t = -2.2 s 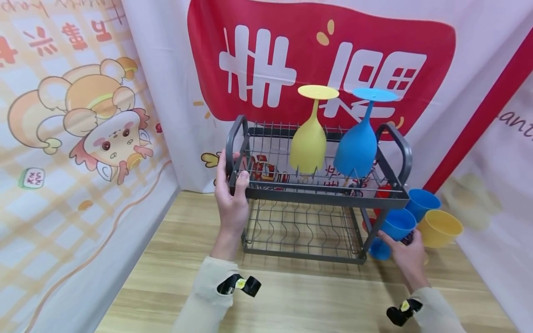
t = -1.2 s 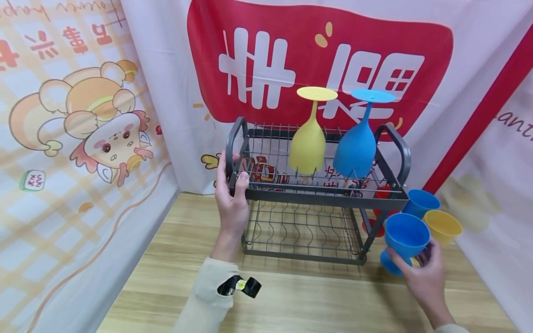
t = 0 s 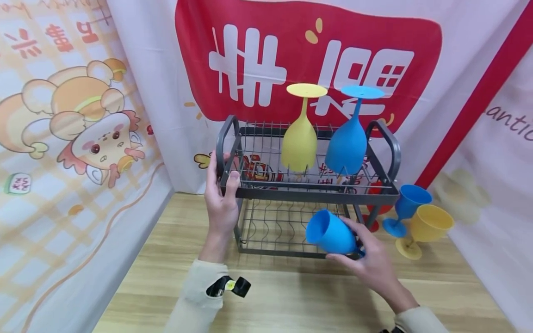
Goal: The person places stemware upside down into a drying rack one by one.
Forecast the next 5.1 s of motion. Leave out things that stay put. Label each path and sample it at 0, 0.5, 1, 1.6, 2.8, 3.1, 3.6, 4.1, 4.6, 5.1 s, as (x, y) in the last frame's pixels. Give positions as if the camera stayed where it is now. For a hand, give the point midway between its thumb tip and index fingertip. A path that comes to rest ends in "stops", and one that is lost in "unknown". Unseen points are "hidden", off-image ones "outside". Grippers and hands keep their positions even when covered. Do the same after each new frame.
blue plastic goblet: (335, 235) (320, 239) (309, 244) (304, 247) (308, 238) (306, 240) (306, 244) (321, 249) (374, 254) (419, 223)
left hand: (222, 159) (213, 186) (268, 234) (287, 235) (292, 243) (298, 247) (290, 247) (214, 176) (225, 152) (223, 155)
right hand: (331, 234) (313, 242) (302, 247) (297, 250) (311, 242) (306, 241) (301, 243) (317, 244) (371, 245) (416, 219)

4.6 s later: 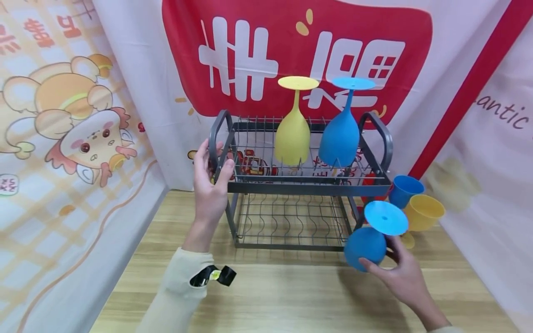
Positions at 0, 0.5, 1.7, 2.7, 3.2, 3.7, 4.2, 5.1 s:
blue plastic goblet: (368, 245) (411, 214) (348, 131) (247, 110) (250, 122) (248, 126) (248, 129) (251, 130)
right hand: (365, 236) (408, 210) (343, 127) (242, 112) (247, 125) (246, 131) (246, 134) (251, 119)

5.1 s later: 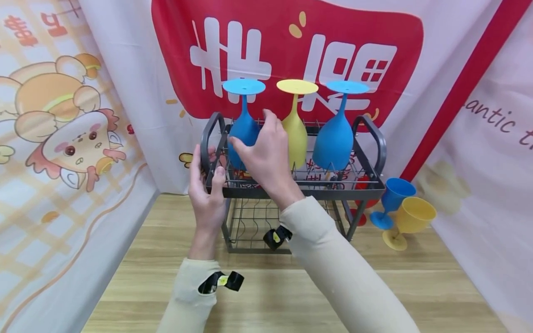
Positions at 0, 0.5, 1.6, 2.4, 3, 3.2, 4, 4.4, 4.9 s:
yellow plastic goblet: (411, 218) (411, 218) (411, 218) (411, 218) (409, 217) (409, 218) (400, 223) (374, 230) (335, 231)
right hand: (244, 122) (252, 136) (400, 184) (429, 213) (405, 214) (406, 215) (399, 223) (373, 227) (333, 229)

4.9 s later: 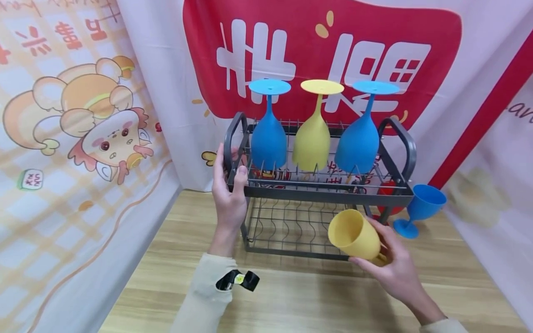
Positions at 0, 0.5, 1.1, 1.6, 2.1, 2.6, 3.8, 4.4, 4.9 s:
yellow plastic goblet: (358, 238) (329, 244) (321, 241) (320, 244) (321, 249) (316, 252) (312, 252) (318, 250) (329, 243)
left hand: (229, 154) (229, 154) (229, 154) (231, 187) (291, 236) (302, 241) (308, 258) (266, 236) (247, 228)
right hand: (353, 235) (324, 243) (314, 241) (313, 245) (312, 249) (308, 253) (309, 251) (312, 251) (324, 240)

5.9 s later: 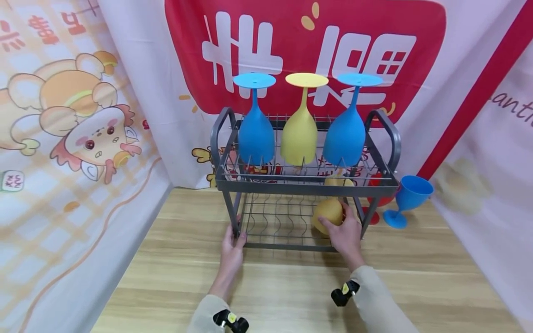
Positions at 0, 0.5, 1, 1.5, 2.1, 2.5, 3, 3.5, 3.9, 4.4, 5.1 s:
red plastic goblet: (379, 192) (379, 192) (379, 192) (379, 192) (379, 192) (379, 192) (379, 192) (377, 192) (375, 193) (375, 193) (389, 207)
right hand: (327, 208) (328, 203) (325, 201) (327, 203) (340, 229) (384, 219) (380, 205) (377, 197) (377, 195) (376, 194) (384, 203)

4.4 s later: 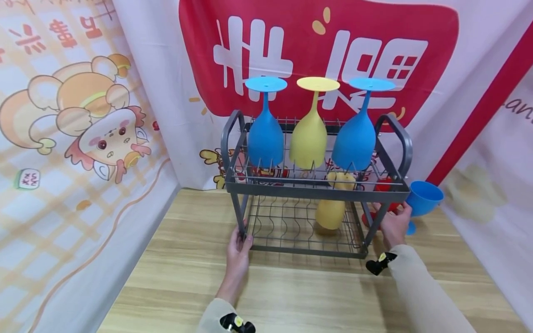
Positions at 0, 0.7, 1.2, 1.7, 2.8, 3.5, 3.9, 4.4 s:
red plastic goblet: (384, 198) (399, 212) (407, 229) (401, 250) (334, 241) (311, 249) (315, 251) (311, 249)
left hand: (245, 228) (245, 227) (245, 227) (245, 227) (244, 227) (245, 227) (243, 237) (283, 237)
right hand: (385, 198) (393, 208) (401, 225) (396, 246) (328, 240) (305, 249) (307, 250) (303, 247)

